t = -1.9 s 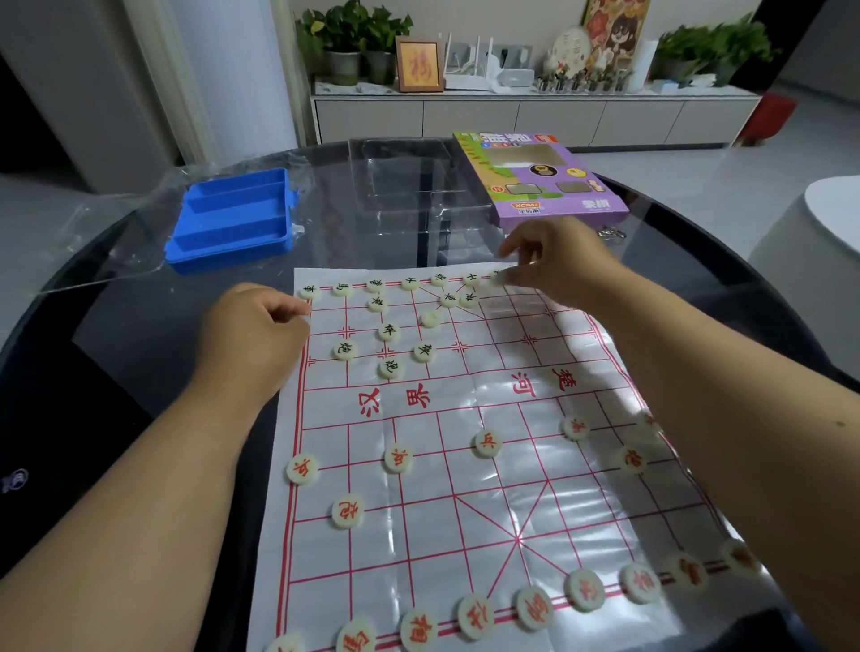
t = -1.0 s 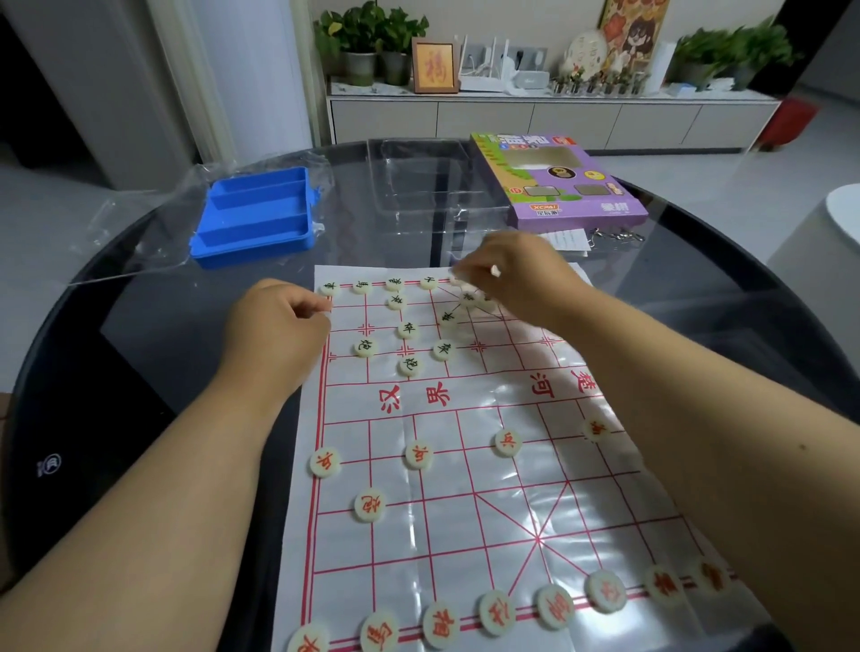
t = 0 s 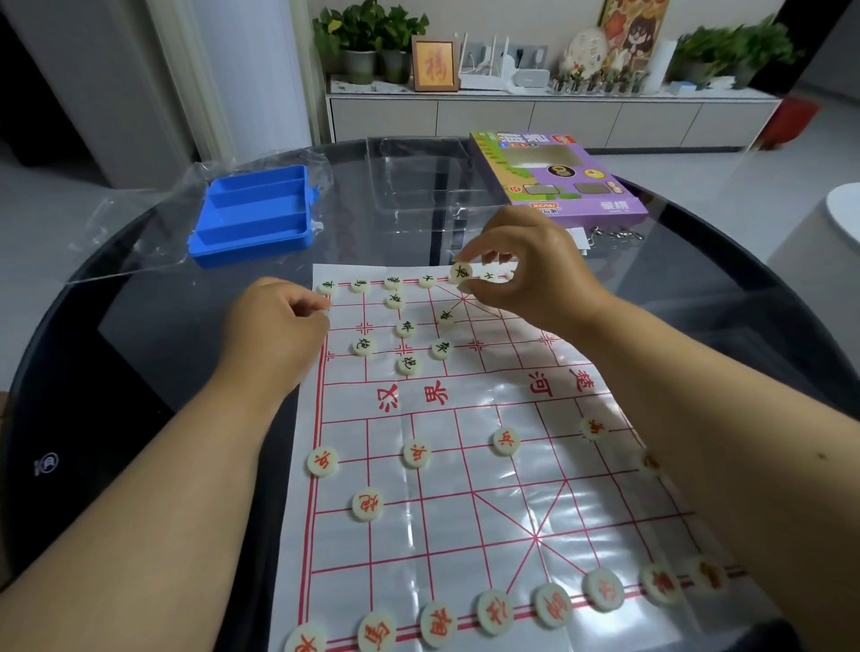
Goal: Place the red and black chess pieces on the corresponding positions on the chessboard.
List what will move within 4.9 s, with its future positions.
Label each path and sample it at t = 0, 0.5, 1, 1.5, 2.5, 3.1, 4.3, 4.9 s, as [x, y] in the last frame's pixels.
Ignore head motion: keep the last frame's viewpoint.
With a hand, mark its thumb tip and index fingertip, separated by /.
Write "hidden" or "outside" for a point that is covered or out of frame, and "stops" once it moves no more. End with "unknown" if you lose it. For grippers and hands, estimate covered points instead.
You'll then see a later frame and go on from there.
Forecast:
black chariot chess piece: [461, 272] [575, 272] stops
black cannon chess piece: [361, 345] [361, 345] [361, 345] [361, 345] [363, 346] [346, 309] [364, 324] [365, 326]
black cannon chess piece: [407, 364] [407, 364] [407, 364] [407, 364] [407, 364] [407, 364] [564, 309] hidden
left hand: [323, 305]/[329, 299] [325, 307]/[329, 302] [321, 307]/[328, 299] [322, 308]/[326, 297] [371, 354]/[372, 317] [352, 306]/[346, 284] [370, 324]/[367, 298] [420, 327]/[402, 301]
right hand: [459, 281]/[459, 258] [571, 270]/[574, 268] [604, 275]/[582, 258] [598, 271]/[554, 259] [478, 294]/[460, 281] [451, 325]/[439, 317] [558, 315]/[556, 294] [445, 316]/[436, 292]

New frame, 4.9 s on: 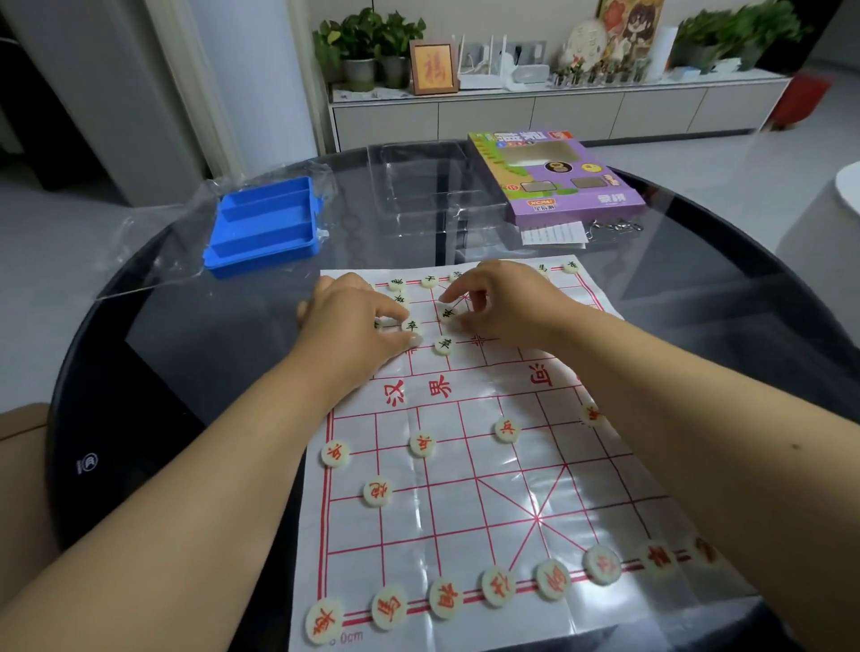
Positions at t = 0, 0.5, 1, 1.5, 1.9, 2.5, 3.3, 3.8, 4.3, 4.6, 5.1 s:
black soldier chess piece: [411, 327] [346, 335] [335, 358] stops
black soldier chess piece: [447, 315] [469, 313] [480, 334] stops
black soldier chess piece: [443, 344] [443, 344] [443, 344] [443, 344] [444, 348] [537, 321] [545, 330] stops
black soldier chess piece: [399, 300] [399, 300] [399, 300] [398, 303] [405, 302] [402, 336] [410, 348] stops
black soldier chess piece: [486, 295] [486, 295] [486, 295] [486, 295] [486, 295] [486, 295] [486, 295] [488, 291] [532, 277] [597, 303] [618, 321]
left hand: [423, 325]/[406, 301] [351, 339]/[347, 312] [343, 356]/[334, 330] [403, 293]/[387, 272] [412, 287]/[393, 283] [412, 335]/[399, 318] [421, 343]/[405, 319] [311, 292]/[311, 333] [328, 309]/[329, 344] stops
right hand: [446, 314]/[437, 292] [465, 316]/[458, 300] [482, 336]/[472, 322] [449, 342]/[441, 317] [441, 344]/[438, 324] [536, 322]/[530, 312] [542, 326]/[538, 307] [487, 288]/[488, 272] [525, 279]/[527, 269] [593, 312]/[591, 302] [611, 324]/[608, 313]

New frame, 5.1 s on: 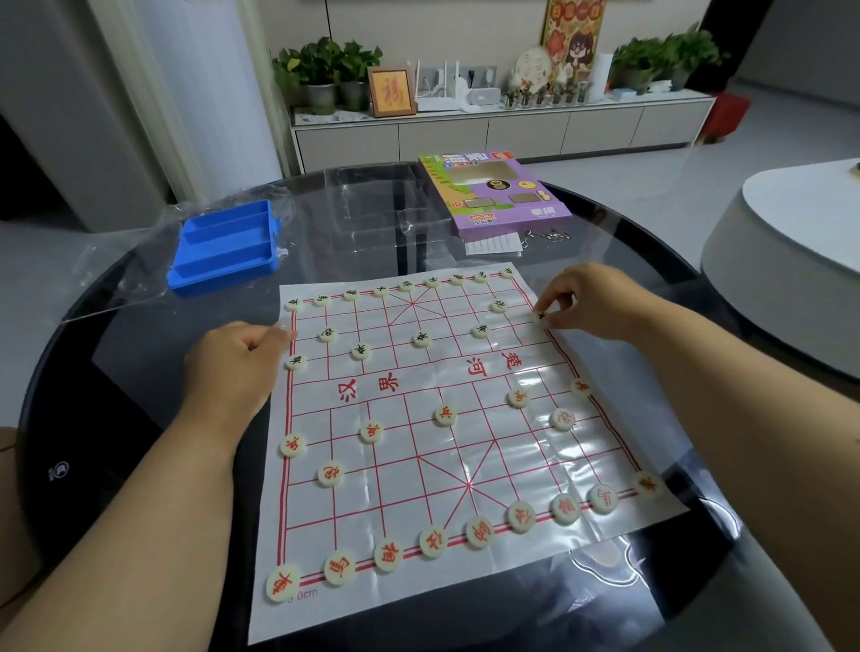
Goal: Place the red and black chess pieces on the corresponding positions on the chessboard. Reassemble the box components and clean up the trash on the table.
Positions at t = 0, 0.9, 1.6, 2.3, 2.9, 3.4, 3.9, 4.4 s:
blue plastic case with clear lid: [224, 246] [224, 246] [224, 246] [224, 246] [219, 242] [206, 215] [256, 200] [320, 184]
left hand: [285, 323]/[285, 357] [282, 318]/[284, 349] [267, 300]/[296, 326] [229, 272]/[282, 299] [179, 263]/[215, 293] [32, 250]/[83, 239] [207, 214]/[227, 213] [274, 216]/[277, 205]
right hand: [539, 321]/[537, 311] [503, 303]/[497, 294] [441, 329]/[411, 323] [422, 277]/[408, 268] [264, 268]/[263, 260] [258, 238]/[267, 238] [305, 211]/[301, 196] [391, 137]/[361, 159]

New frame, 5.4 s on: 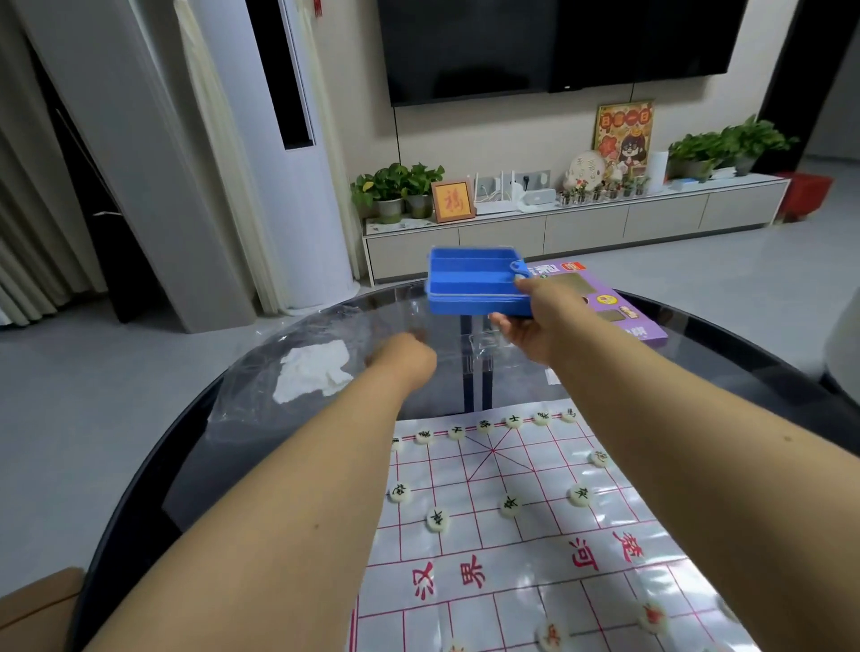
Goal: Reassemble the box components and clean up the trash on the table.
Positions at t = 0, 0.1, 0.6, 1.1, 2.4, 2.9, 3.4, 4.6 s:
blue plastic case with clear lid: [477, 280] [470, 294] [438, 317] [436, 316] [383, 304] [428, 321] [443, 322] [448, 312]
clear plastic packaging tray: [470, 332] [470, 332] [470, 332] [470, 332] [470, 332] [470, 332] [470, 332] [451, 325]
white instruction leaflet: [552, 376] [552, 376] [552, 376] [562, 377] [458, 322] hidden hidden hidden
left hand: [419, 348]/[420, 343] [402, 304]/[410, 326] [409, 318]/[407, 319] [407, 316]/[401, 317] [340, 308]/[349, 310] [387, 307]/[393, 319] [418, 342]/[408, 345] [424, 330]/[428, 334]
right hand: [507, 281]/[512, 297] [502, 294]/[503, 309] [578, 359]/[601, 362] [577, 377]/[608, 364] [490, 315]/[490, 311] [484, 348]/[491, 332] [490, 353]/[483, 360] [614, 371]/[625, 375]

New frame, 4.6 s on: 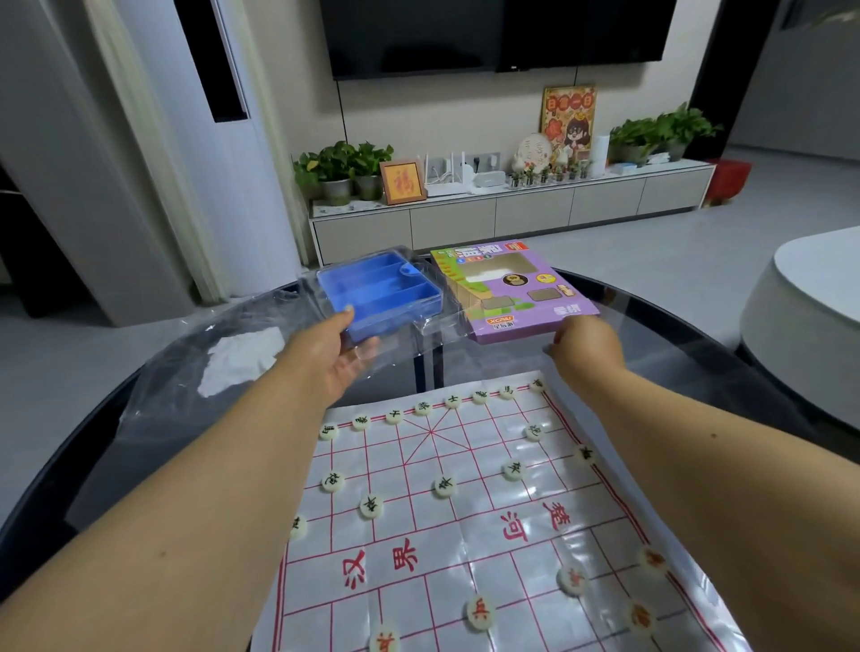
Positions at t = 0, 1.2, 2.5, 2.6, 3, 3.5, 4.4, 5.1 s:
blue plastic case with clear lid: [379, 292] [397, 293] [404, 299] [410, 301] [407, 285] [459, 262] [538, 252] [537, 260]
clear plastic packaging tray: [388, 307] [415, 315] [427, 324] [429, 327] [423, 316] [494, 285] [570, 272] [568, 280]
metal wire puzzle: [570, 343] [564, 280] [481, 327] [482, 323] [505, 301] [536, 272] hidden hidden
metal wire puzzle: hidden hidden [545, 297] [489, 282] [419, 336] [465, 316] [548, 289] [551, 295]
left hand: [358, 312]/[363, 317] [380, 316]/[382, 323] [390, 318]/[390, 329] [396, 318]/[395, 328] [403, 308]/[406, 320] [430, 280]/[445, 295] [461, 352]/[492, 328] [481, 343]/[478, 317]
right hand: [551, 347]/[561, 350] [579, 282]/[562, 284] [538, 294]/[559, 294] [480, 289]/[505, 283] [431, 311]/[447, 298] [503, 286]/[499, 296] [592, 267]/[583, 275] [594, 273]/[584, 282]

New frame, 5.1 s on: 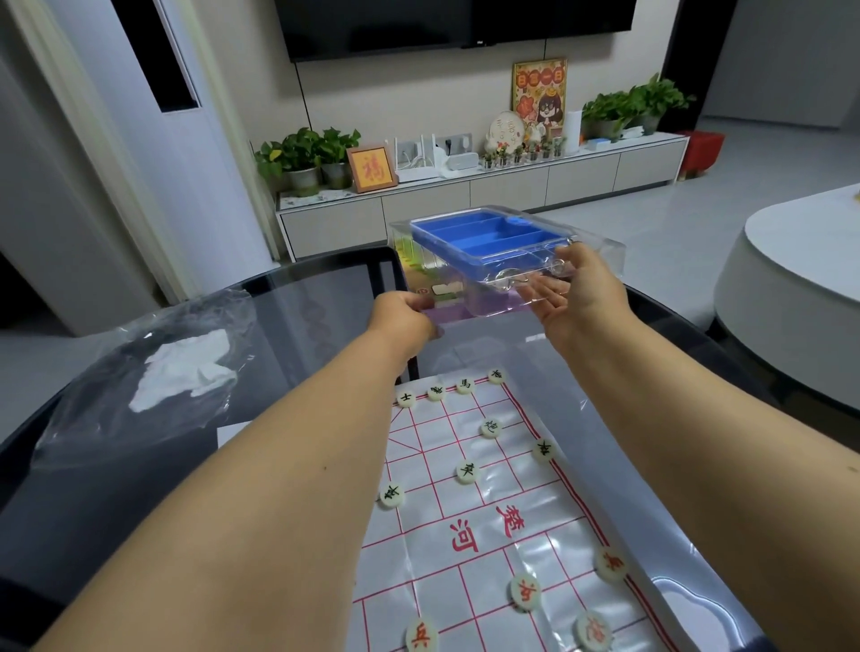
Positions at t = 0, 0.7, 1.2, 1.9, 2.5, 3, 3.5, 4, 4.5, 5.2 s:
blue plastic case with clear lid: [489, 242] [370, 245] [389, 316] [424, 297] [417, 291] [407, 302] [398, 296] [377, 311] [349, 331] [305, 306]
clear plastic packaging tray: [507, 262] [391, 256] [421, 330] [443, 311] [443, 301] [435, 310] [431, 309] [403, 319] [358, 331] [317, 303]
purple cardboard game box: [457, 289] [293, 311] [275, 246] [271, 253] [236, 266] [225, 283] [201, 284] [137, 317] [132, 355] outside
metal wire puzzle: hidden [514, 224] [509, 267] [543, 269] [533, 266] hidden hidden hidden [383, 314] [355, 294]
metal wire puzzle: [507, 278] [503, 290] [548, 333] [536, 323] [508, 315] [478, 323] [464, 316] [393, 340] [325, 342] [271, 314]
left hand: [438, 334]/[435, 307] [274, 295]/[277, 314] [251, 267]/[253, 261] [293, 300]/[307, 260] [270, 328]/[306, 275] [255, 336]/[301, 286] [249, 328]/[296, 283] [274, 345]/[317, 288] [259, 368]/[299, 308] [242, 334]/[246, 290]
right hand: [549, 253]/[541, 263] [513, 235]/[496, 245] [522, 277]/[514, 286] [545, 281]/[527, 287] [537, 275]/[538, 284] [521, 283]/[521, 300] [513, 279]/[499, 290] [421, 284]/[414, 316] [402, 305]/[417, 273] [414, 277]/[387, 262]

